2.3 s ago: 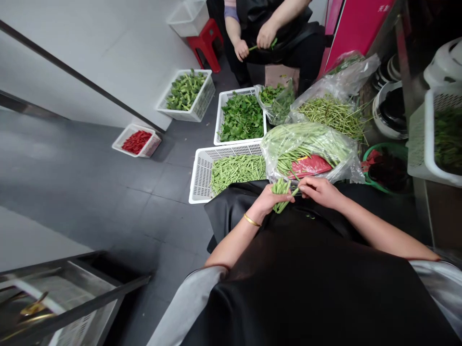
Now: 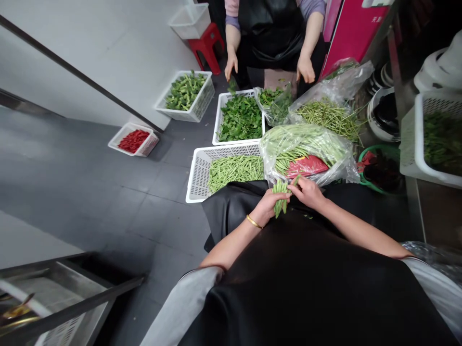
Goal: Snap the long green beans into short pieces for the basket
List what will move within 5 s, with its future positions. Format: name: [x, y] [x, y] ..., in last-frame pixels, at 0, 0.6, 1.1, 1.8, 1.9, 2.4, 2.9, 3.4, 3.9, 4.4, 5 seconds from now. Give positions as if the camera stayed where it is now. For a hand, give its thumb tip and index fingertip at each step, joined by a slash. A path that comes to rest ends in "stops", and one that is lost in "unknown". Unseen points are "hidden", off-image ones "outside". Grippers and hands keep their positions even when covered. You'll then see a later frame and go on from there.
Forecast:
bunch of short green bean pieces: [281, 197] [281, 192] [279, 189] [271, 185] [272, 186] [275, 196] [274, 190] [277, 190] hidden hidden hidden
long green bean: [295, 182] [281, 203] hidden hidden hidden hidden hidden hidden hidden hidden hidden
long green bean: hidden hidden hidden [295, 166] [289, 179] [293, 185] [284, 189] hidden hidden hidden hidden
left hand: [293, 197]/[289, 196] [292, 200]/[288, 193] [286, 188]/[283, 185] [280, 181]/[278, 180] [282, 180]/[281, 180] [284, 197]/[286, 193] [285, 190]/[281, 184] [286, 190]/[287, 189] [231, 163]/[218, 155] [291, 174]/[292, 181] [290, 178]/[292, 187]
right hand: [290, 184]/[291, 184] [289, 194]/[293, 197] [285, 180]/[291, 191] [296, 169]/[299, 172] [296, 184]/[298, 187] [293, 205]/[291, 200] [279, 203]/[288, 206] [284, 180]/[290, 187] [295, 165]/[298, 166] [299, 188]/[303, 190] [295, 213]/[296, 213]

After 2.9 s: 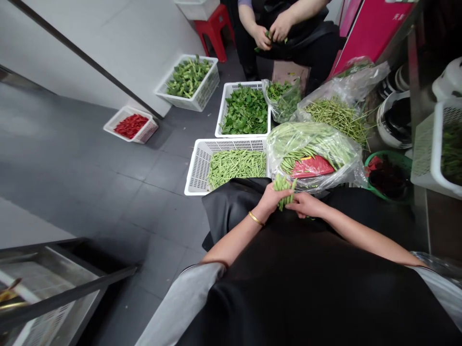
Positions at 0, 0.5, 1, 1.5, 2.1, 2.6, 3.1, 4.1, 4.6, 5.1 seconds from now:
long green bean: hidden hidden hidden [301, 174] [308, 175] [305, 189] [306, 201] hidden hidden hidden
long green bean: hidden hidden hidden hidden hidden hidden hidden [304, 163] [287, 179] [294, 192]
left hand: [295, 192]/[290, 185] [296, 192]/[296, 191] [237, 159]/[224, 149] [300, 175]/[300, 182] [302, 180]/[302, 190] [289, 174]/[287, 183] [317, 205]/[309, 205] [296, 177]/[295, 182] [297, 183]/[292, 180] [298, 184]/[292, 186]
right hand: [287, 205]/[295, 207] [295, 181]/[300, 189] [302, 166]/[305, 166] [307, 190]/[310, 193] [301, 215]/[302, 215] [311, 189]/[307, 186] [311, 202]/[316, 213] [301, 166]/[304, 169] [300, 192]/[302, 198] [296, 208]/[300, 211]

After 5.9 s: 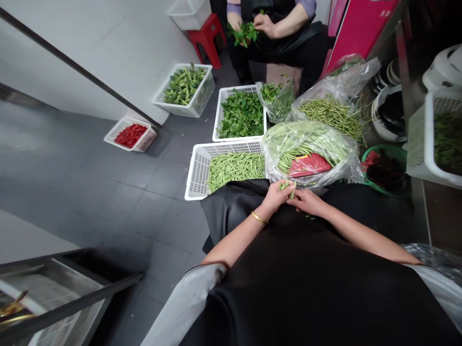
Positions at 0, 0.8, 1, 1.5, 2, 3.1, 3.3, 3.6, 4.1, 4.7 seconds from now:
long green bean: hidden hidden hidden hidden [296, 177] [290, 200] [288, 204] [284, 210] hidden hidden
long green bean: hidden hidden hidden hidden hidden hidden hidden hidden [298, 171] [289, 184]
left hand: [297, 186]/[291, 188] [286, 175]/[283, 183] [284, 175]/[286, 180] [293, 181]/[290, 185] [295, 179]/[294, 183] [295, 188]/[289, 191] [300, 195]/[291, 196] [299, 205]/[290, 203] [280, 179]/[283, 182] [296, 189]/[291, 188]
right hand: [289, 200]/[293, 203] [298, 192]/[303, 194] [296, 161]/[299, 159] [296, 164]/[297, 162] [303, 185]/[303, 187] [290, 210]/[297, 211] [295, 196]/[294, 195] [296, 195]/[300, 197] [307, 177]/[309, 175] [286, 180]/[290, 183]

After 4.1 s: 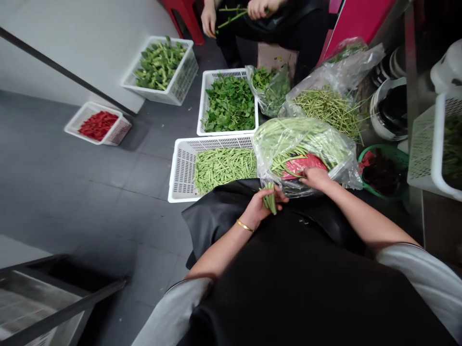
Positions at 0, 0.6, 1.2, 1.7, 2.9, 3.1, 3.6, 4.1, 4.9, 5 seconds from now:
bunch of short green bean pieces: [270, 198] [275, 205] [265, 203] [269, 202] [279, 202] [284, 209] [260, 199] [268, 200] [264, 206] [269, 208]
long green bean: [293, 174] [284, 195] [270, 189] [279, 205] [282, 218] hidden hidden hidden hidden hidden
long green bean: hidden hidden hidden hidden hidden hidden hidden [295, 178] [263, 193] [280, 190]
left hand: [274, 191]/[277, 192] [292, 203]/[286, 200] [279, 202]/[278, 196] [278, 193]/[276, 195] [294, 212]/[285, 207] [293, 218]/[285, 215] [270, 196]/[272, 195] [282, 196]/[279, 194] [273, 196]/[273, 199] [277, 202]/[279, 204]
right hand: [303, 181]/[305, 178] [281, 192]/[285, 194] [290, 214]/[287, 219] [291, 215]/[289, 217] [284, 218]/[290, 219] [298, 200]/[302, 205] [294, 196]/[294, 190] [295, 183]/[297, 187] [299, 208]/[293, 209] [293, 219]/[289, 208]

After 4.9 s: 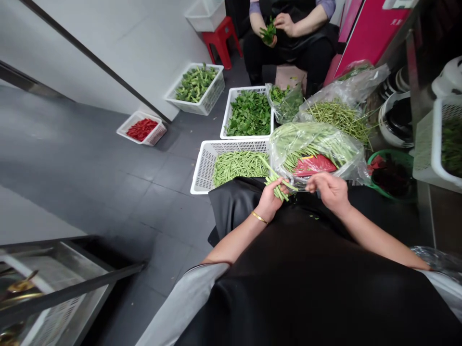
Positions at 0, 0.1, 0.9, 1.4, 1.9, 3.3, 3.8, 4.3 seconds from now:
bunch of short green bean pieces: [277, 188] [282, 191] [287, 185] [286, 189] [280, 186] [281, 189] [287, 193] [279, 185]
long green bean: [278, 176] [292, 176] [290, 197] [291, 196] hidden hidden hidden hidden
long green bean: hidden hidden hidden hidden hidden [305, 175] [293, 194] hidden
left hand: [286, 180]/[285, 183] [289, 185]/[290, 188] [301, 191]/[292, 186] [292, 182]/[291, 186] [288, 179]/[285, 182] [286, 184]/[286, 183] [296, 190]/[293, 187] [285, 180]/[284, 177]
right hand: [308, 184]/[303, 190] [303, 195]/[299, 190] [294, 195]/[296, 196] [297, 183]/[299, 189] [300, 159]/[303, 159] [298, 188]/[303, 193] [300, 182]/[303, 186] [302, 177]/[307, 178]

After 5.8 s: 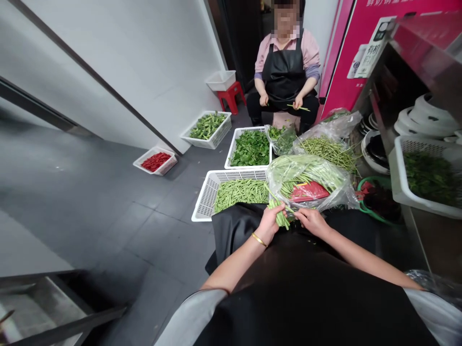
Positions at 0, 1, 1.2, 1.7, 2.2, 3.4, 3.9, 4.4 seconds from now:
bunch of short green bean pieces: [279, 214] [280, 210] [280, 210] [276, 209] [278, 212] [270, 212] [285, 214] [275, 207]
long green bean: hidden hidden hidden hidden [298, 196] [287, 212] [284, 224] [285, 207]
left hand: [287, 206]/[284, 205] [287, 206]/[284, 204] [290, 211]/[286, 208] [285, 203]/[285, 202] [288, 206]/[286, 208] [279, 206]/[276, 205] [291, 223]/[289, 217] [284, 212]/[282, 207]
right hand: [295, 214]/[298, 223] [284, 223]/[292, 227] [291, 207]/[296, 213] [299, 208]/[300, 207] [296, 199]/[301, 204] [286, 211]/[287, 213] [294, 218]/[300, 223] [283, 202]/[290, 212]

